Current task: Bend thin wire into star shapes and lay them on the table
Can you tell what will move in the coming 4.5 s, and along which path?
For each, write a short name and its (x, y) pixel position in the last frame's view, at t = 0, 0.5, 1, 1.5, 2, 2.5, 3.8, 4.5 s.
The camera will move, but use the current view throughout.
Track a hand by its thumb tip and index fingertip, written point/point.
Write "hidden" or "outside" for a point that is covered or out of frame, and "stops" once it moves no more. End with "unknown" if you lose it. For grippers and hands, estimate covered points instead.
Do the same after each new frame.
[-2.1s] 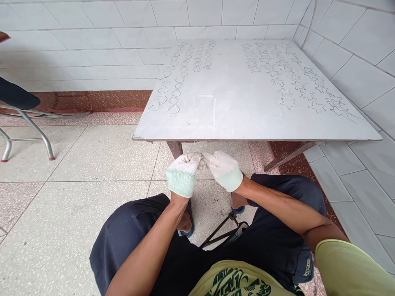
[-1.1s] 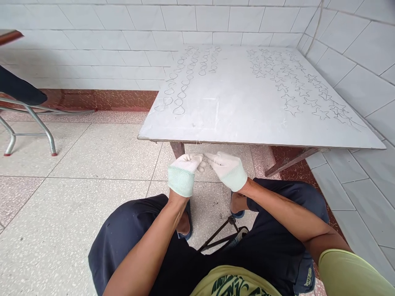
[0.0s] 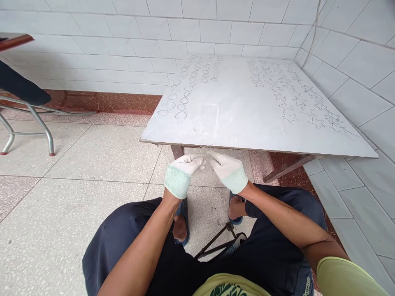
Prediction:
left hand: (204, 157)/(203, 158) (206, 163)/(203, 166) (210, 160)/(204, 166) (210, 162)/(203, 169) (204, 164)/(206, 170) (206, 159)/(205, 168) stops
right hand: (213, 159)/(204, 153) (209, 161)/(202, 158) (209, 162)/(206, 163) (209, 164)/(209, 166) (211, 163)/(211, 173) (211, 159)/(206, 164) (209, 163)/(202, 165) (210, 161)/(203, 159)

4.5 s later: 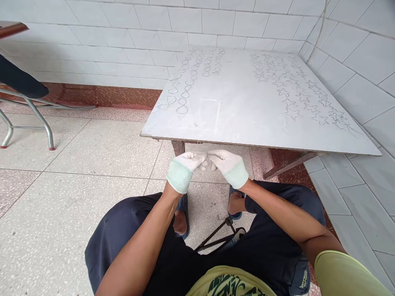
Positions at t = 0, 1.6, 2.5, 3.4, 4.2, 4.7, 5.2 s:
thin metal wire: (207, 154) (202, 154) (208, 166) (208, 157) (209, 159) (213, 163) (212, 171)
right hand: (211, 157)/(204, 154) (213, 159)/(212, 165) (218, 169)/(218, 173) (215, 157)/(219, 165) (215, 164)/(213, 163) (210, 158)/(210, 161) (211, 170)/(212, 170)

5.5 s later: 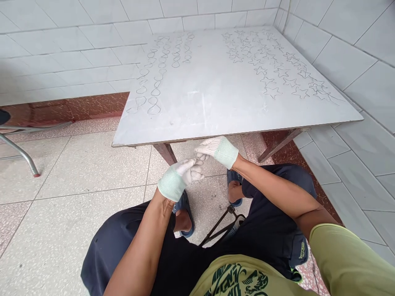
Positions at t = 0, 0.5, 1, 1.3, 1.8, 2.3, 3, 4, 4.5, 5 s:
thin metal wire: (196, 158) (193, 163) (189, 156) (187, 154) (187, 155) (181, 157) (185, 158) (193, 152) (192, 156) (187, 161)
right hand: (192, 151)/(196, 154) (193, 160)/(198, 164) (191, 153)/(200, 157) (191, 152)/(199, 155) (192, 140)/(191, 150) (185, 167)/(188, 171) (193, 156)/(191, 157) (190, 149)/(195, 157) (187, 151)/(195, 158) (186, 164)/(189, 168)

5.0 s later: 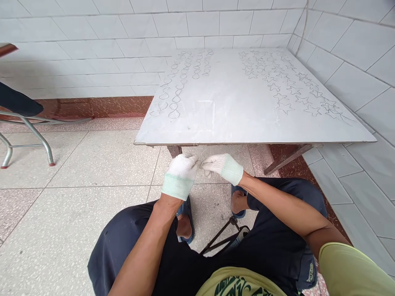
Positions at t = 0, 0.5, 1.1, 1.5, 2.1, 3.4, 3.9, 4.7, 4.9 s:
left hand: (197, 162)/(197, 171) (194, 164)/(195, 169) (197, 164)/(197, 169) (196, 161)/(197, 169) (197, 162)/(200, 166) (200, 159)/(199, 166) (198, 158)/(197, 164) (194, 156)/(196, 159) (200, 158)/(200, 162)
right hand: (199, 166)/(202, 171) (205, 160)/(202, 161) (201, 166)/(205, 171) (201, 163)/(203, 172) (202, 163)/(207, 172) (198, 167)/(206, 173) (209, 153)/(205, 176) (194, 171)/(208, 169) (197, 170)/(205, 175)

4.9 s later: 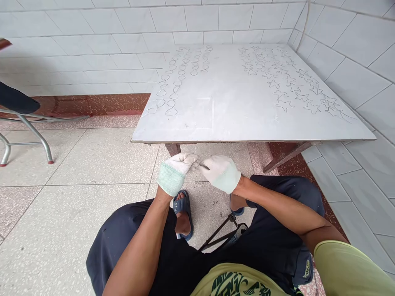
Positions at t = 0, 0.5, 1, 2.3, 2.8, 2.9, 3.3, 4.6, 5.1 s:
right hand: (195, 168)/(202, 173) (197, 164)/(197, 168) (199, 165)/(198, 168) (205, 163)/(206, 168) (203, 163)/(205, 170) (203, 161)/(204, 169) (204, 155)/(202, 160) (205, 157)/(205, 162) (207, 153)/(208, 157)

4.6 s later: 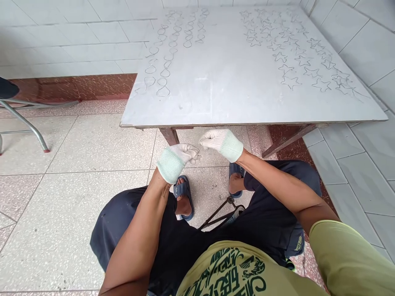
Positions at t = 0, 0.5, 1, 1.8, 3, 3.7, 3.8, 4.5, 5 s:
thin metal wire: (197, 148) (199, 145) (197, 148) (195, 145) (196, 139) (198, 141) (198, 141) (198, 144) (197, 137)
left hand: (200, 153)/(195, 155) (201, 149)/(196, 151) (199, 148)/(195, 152) (193, 144)/(191, 148) (193, 138)/(193, 143) (200, 144)/(195, 148) (200, 143)/(195, 146) (198, 146)/(195, 151) (195, 139)/(192, 142)
right hand: (201, 142)/(202, 147) (203, 138)/(204, 142) (202, 142)/(205, 147) (202, 141)/(203, 148) (202, 134)/(204, 143) (199, 137)/(203, 144) (199, 136)/(203, 144) (198, 142)/(201, 146) (198, 128)/(199, 137)

